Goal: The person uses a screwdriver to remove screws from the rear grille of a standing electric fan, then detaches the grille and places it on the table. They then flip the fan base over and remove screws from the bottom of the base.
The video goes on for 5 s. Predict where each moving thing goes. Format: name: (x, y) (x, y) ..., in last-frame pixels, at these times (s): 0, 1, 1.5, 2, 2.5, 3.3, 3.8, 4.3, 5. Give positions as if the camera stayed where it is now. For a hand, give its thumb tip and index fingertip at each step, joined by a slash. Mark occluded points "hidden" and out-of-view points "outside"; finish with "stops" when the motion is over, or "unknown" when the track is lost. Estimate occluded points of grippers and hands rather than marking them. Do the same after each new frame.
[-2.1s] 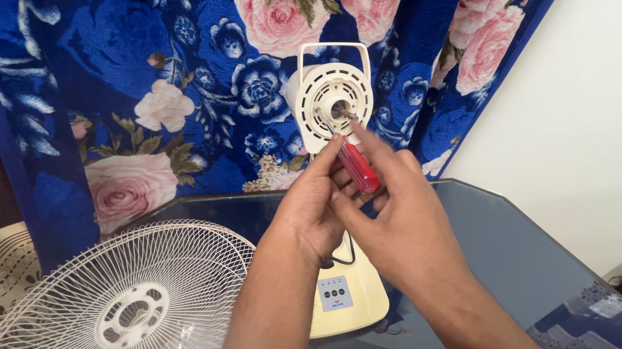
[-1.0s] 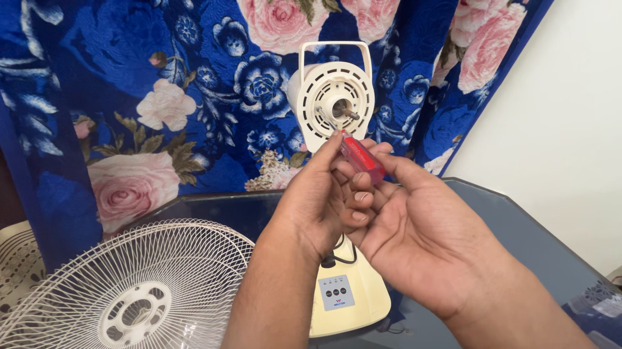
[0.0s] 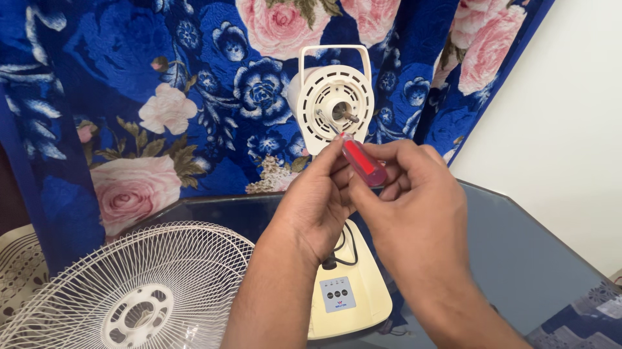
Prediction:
left hand: (337, 138)/(362, 148) (340, 134)/(373, 145) (335, 140)/(374, 153) (342, 136)/(373, 153) (336, 141)/(359, 150) (337, 143)/(353, 153) (335, 138)/(350, 145) (340, 142)/(371, 158) (342, 141)/(353, 162)
right hand: (355, 177)/(366, 154) (377, 158)/(381, 155) (386, 167)/(342, 165) (383, 156)/(366, 165) (360, 169)/(353, 160) (369, 179)/(352, 142) (380, 158)/(384, 153) (390, 153)/(356, 189) (386, 157)/(359, 167)

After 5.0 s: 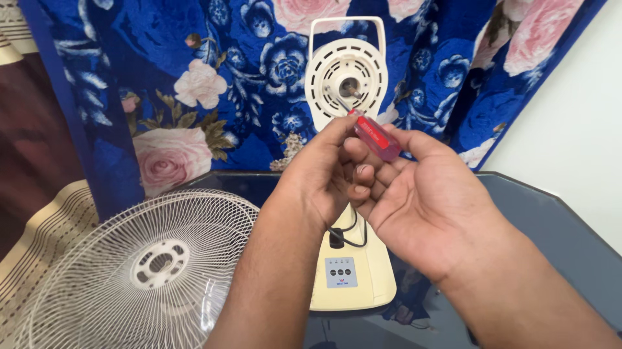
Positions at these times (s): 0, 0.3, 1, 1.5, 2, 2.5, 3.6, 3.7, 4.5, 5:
left hand: (354, 113)/(362, 136) (351, 112)/(365, 126) (349, 115)/(364, 124) (353, 109)/(371, 119) (359, 114)/(392, 137) (355, 116)/(369, 132) (353, 117)/(366, 127) (352, 117)/(369, 129) (352, 115)/(374, 132) (350, 115)/(382, 135)
right hand: (394, 130)/(363, 138) (384, 123)/(365, 133) (365, 154)/(377, 115) (354, 159)/(392, 92) (401, 141)/(360, 151) (389, 133)/(365, 143) (365, 164)/(377, 137) (370, 165)/(373, 135) (408, 139)/(373, 165) (376, 143)/(361, 136)

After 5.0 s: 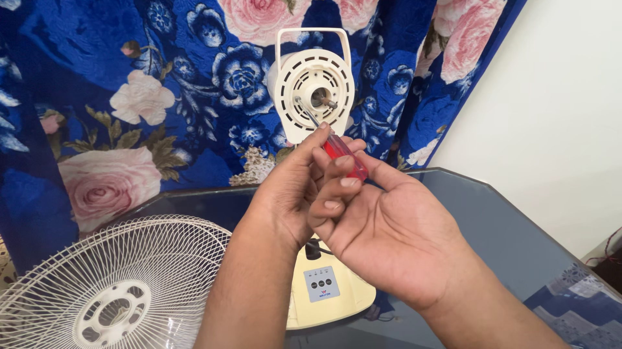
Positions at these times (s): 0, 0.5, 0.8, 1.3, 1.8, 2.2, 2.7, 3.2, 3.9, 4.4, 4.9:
red-handled screwdriver: (335, 148) (342, 149) (337, 147) (342, 149) (340, 144) (335, 147) (343, 147) (344, 146) (341, 144) (350, 146) (343, 156)
left hand: (321, 128)/(352, 145) (325, 130)/(341, 149) (324, 130)/(339, 143) (323, 134)/(332, 141) (323, 131)/(341, 141) (323, 128)/(341, 139) (325, 124)/(359, 147) (323, 130)/(342, 152) (324, 135)/(338, 145) stops
right hand: (354, 155)/(343, 150) (360, 145)/(327, 165) (353, 149)/(337, 169) (339, 171)/(359, 139) (357, 177)/(331, 141) (350, 152)/(379, 150) (371, 153)/(336, 155) (369, 146)/(324, 160) (343, 155)/(338, 183) (349, 170)/(360, 142) (352, 177)/(335, 135)

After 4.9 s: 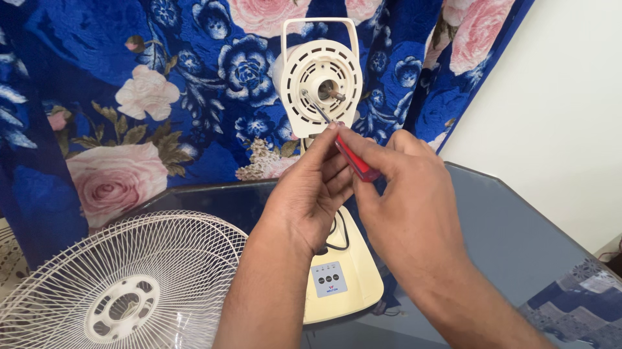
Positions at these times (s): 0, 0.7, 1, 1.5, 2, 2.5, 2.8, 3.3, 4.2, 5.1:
red-handled screwdriver: (348, 150) (347, 148) (346, 150) (344, 149) (343, 149) (345, 145) (340, 150) (342, 151) (341, 149) (342, 139)
left hand: (331, 130)/(345, 136) (327, 126)/(354, 143) (328, 132)/(356, 149) (327, 128)/(357, 147) (331, 126)/(345, 144) (330, 129)/(342, 143) (329, 131)/(348, 143) (326, 128)/(352, 140) (323, 120)/(357, 137) (326, 126)/(350, 143)
right hand: (357, 172)/(340, 128) (381, 167)/(342, 192) (370, 160)/(334, 166) (369, 155)/(348, 155) (369, 154)/(344, 170) (349, 172)/(351, 156) (344, 190)/(349, 146) (327, 179)/(354, 119) (367, 156)/(326, 166) (364, 139)/(333, 175)

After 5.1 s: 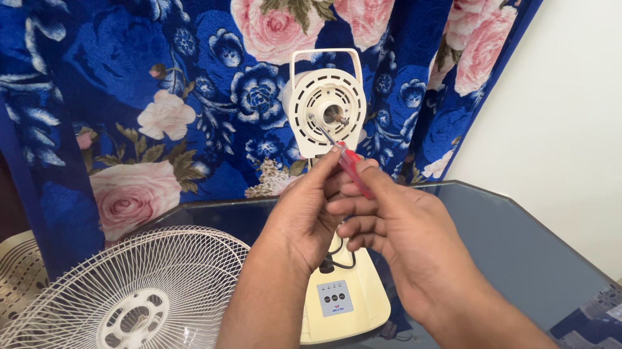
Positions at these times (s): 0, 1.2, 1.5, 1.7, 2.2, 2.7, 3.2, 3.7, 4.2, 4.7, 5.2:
left hand: (334, 148)/(357, 164) (332, 144)/(359, 154) (330, 143)/(363, 156) (331, 148)/(361, 162) (329, 139)/(369, 158) (333, 142)/(351, 154) (332, 145)/(360, 160) (330, 148)/(356, 161) (331, 141)/(362, 154) (334, 130)/(379, 146) (334, 137)/(369, 151)
right hand: (370, 162)/(340, 196) (347, 207)/(348, 149) (357, 171)/(365, 180) (381, 158)/(342, 201) (367, 173)/(347, 176) (372, 161)/(350, 178) (350, 176)/(345, 192) (352, 202)/(343, 161) (350, 212)/(364, 160) (381, 171)/(343, 177) (378, 158)/(353, 165)

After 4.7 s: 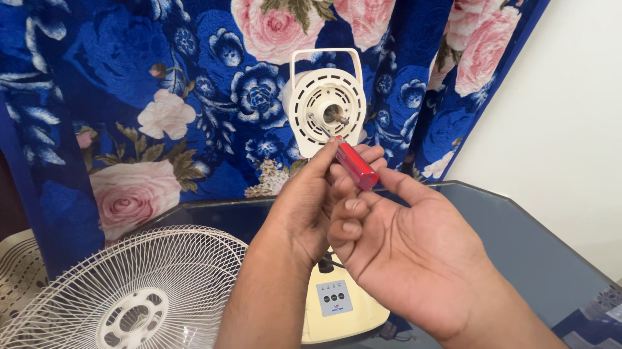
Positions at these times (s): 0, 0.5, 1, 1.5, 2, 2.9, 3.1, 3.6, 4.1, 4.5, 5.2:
left hand: (335, 130)/(379, 146) (335, 137)/(369, 151) (330, 144)/(364, 159) (333, 144)/(356, 152) (326, 141)/(363, 153) (328, 138)/(366, 155) (328, 140)/(365, 156) (327, 145)/(360, 159) (327, 145)/(354, 153) (326, 138)/(362, 153) (325, 144)/(363, 157)
right hand: (381, 171)/(343, 177) (378, 158)/(353, 165) (362, 159)/(349, 195) (357, 184)/(372, 169) (354, 195)/(346, 156) (373, 168)/(343, 172) (370, 171)/(353, 171) (355, 168)/(343, 196) (345, 188)/(359, 151) (354, 195)/(333, 160) (375, 166)/(338, 192)

